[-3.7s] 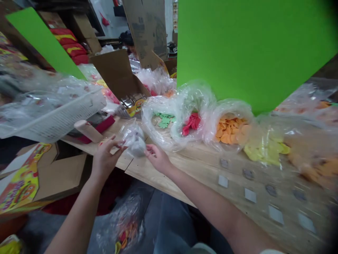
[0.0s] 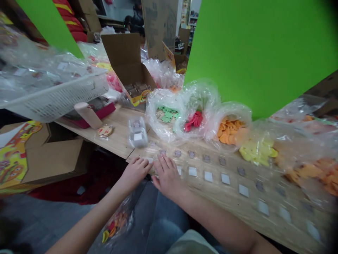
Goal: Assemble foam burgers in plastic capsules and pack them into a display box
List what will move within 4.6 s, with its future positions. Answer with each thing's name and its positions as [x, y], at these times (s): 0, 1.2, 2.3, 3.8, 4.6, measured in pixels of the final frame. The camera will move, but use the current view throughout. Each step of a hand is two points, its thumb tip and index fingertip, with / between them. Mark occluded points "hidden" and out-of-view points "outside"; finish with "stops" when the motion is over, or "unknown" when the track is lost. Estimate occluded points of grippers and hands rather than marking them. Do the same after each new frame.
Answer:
stack of clear plastic capsules: [138, 133] [136, 132] [122, 118] hidden hidden
left hand: [147, 172]/[151, 168] [130, 136]/[127, 136] [129, 169]/[142, 152] [215, 182]/[217, 166] [230, 193]/[235, 186]
right hand: [154, 176]/[154, 163] [147, 167]/[146, 166] [153, 181]/[155, 165] [263, 200]/[264, 188] outside/[328, 215]

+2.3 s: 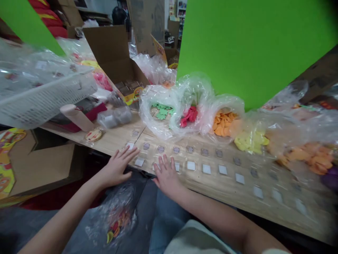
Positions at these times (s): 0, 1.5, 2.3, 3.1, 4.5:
left hand: [127, 170]/[139, 151] [213, 174]/[214, 159] [228, 182]/[231, 175] [233, 127]/[218, 119] [282, 164]/[284, 166]
right hand: [152, 179]/[153, 163] [257, 185]/[258, 175] [326, 202]/[314, 192] [248, 133]/[246, 135] [293, 165]/[279, 165]

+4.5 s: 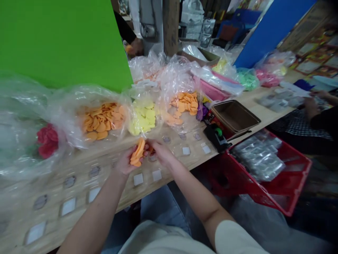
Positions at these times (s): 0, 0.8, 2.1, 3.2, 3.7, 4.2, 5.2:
handful of orange foam discs: [138, 153] [175, 162] [164, 167] [131, 178] [108, 192] [94, 196] hidden
left hand: [140, 144]/[144, 144] [177, 159]/[175, 154] [167, 158]/[167, 158] [131, 181]/[131, 164] [111, 186]/[113, 179] [92, 196]/[93, 188] [81, 146]/[85, 136]
right hand: [147, 139]/[143, 144] [208, 146]/[207, 145] [187, 148]/[186, 145] [156, 173]/[155, 165] [134, 177]/[136, 168] [133, 184]/[132, 180] [95, 128]/[91, 125]

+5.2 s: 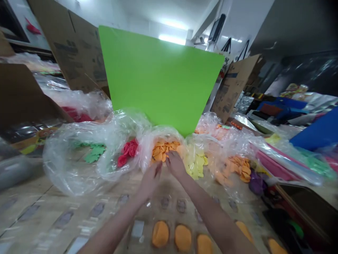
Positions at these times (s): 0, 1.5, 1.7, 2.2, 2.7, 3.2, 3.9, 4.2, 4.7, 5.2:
handful of orange foam discs: hidden [163, 200] [140, 236] outside outside outside outside outside outside outside
orange foam disc: hidden hidden [165, 191] [136, 227] [136, 229] stops
orange foam disc: hidden hidden hidden hidden [120, 222] [113, 230] stops
left hand: [159, 170]/[162, 163] [167, 184]/[171, 190] [144, 237]/[146, 220] outside/[97, 250] outside/[61, 253] outside outside outside outside outside

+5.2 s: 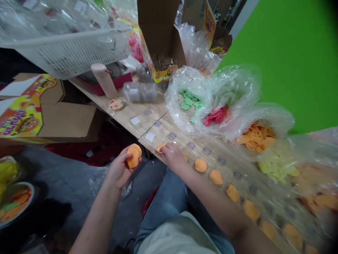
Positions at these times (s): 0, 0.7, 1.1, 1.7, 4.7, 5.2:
handful of orange foam discs: [134, 155] [136, 158] [144, 151] [132, 133] hidden hidden
left hand: [135, 155]/[135, 145] [136, 157]/[136, 151] [141, 148]/[141, 144] [129, 131]/[129, 129] [304, 161]/[300, 164] [310, 162]/[304, 160]
right hand: [161, 151]/[161, 151] [160, 150]/[163, 150] [153, 143]/[152, 144] [151, 129]/[152, 127] [299, 167]/[300, 166] [304, 167]/[297, 164]

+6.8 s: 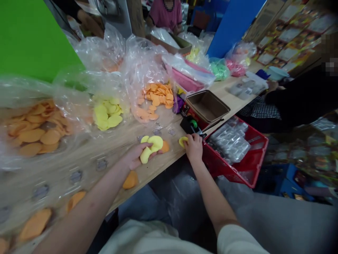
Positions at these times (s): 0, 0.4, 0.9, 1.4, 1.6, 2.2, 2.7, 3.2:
handful of yellow foam discs: [151, 147] [140, 155] [132, 156] [132, 162] [133, 164] [110, 173] [84, 178] [91, 200]
yellow foam disc: hidden hidden hidden [140, 154] [142, 156] [136, 160] [128, 165] [128, 165]
yellow foam disc: hidden hidden hidden hidden hidden [129, 159] [130, 154] [125, 181]
left hand: [154, 146]/[157, 144] [150, 147]/[149, 144] [140, 150]/[140, 151] [142, 154]/[141, 153] [140, 155]/[138, 153] [124, 158]/[123, 152] [88, 159]/[94, 161] [98, 194]/[102, 188]
right hand: [186, 141]/[186, 138] [167, 141]/[169, 137] [167, 145]/[164, 143] [146, 154]/[145, 150] [149, 156]/[147, 148] [130, 156]/[129, 158] [131, 153]/[131, 147] [130, 180]/[125, 175]

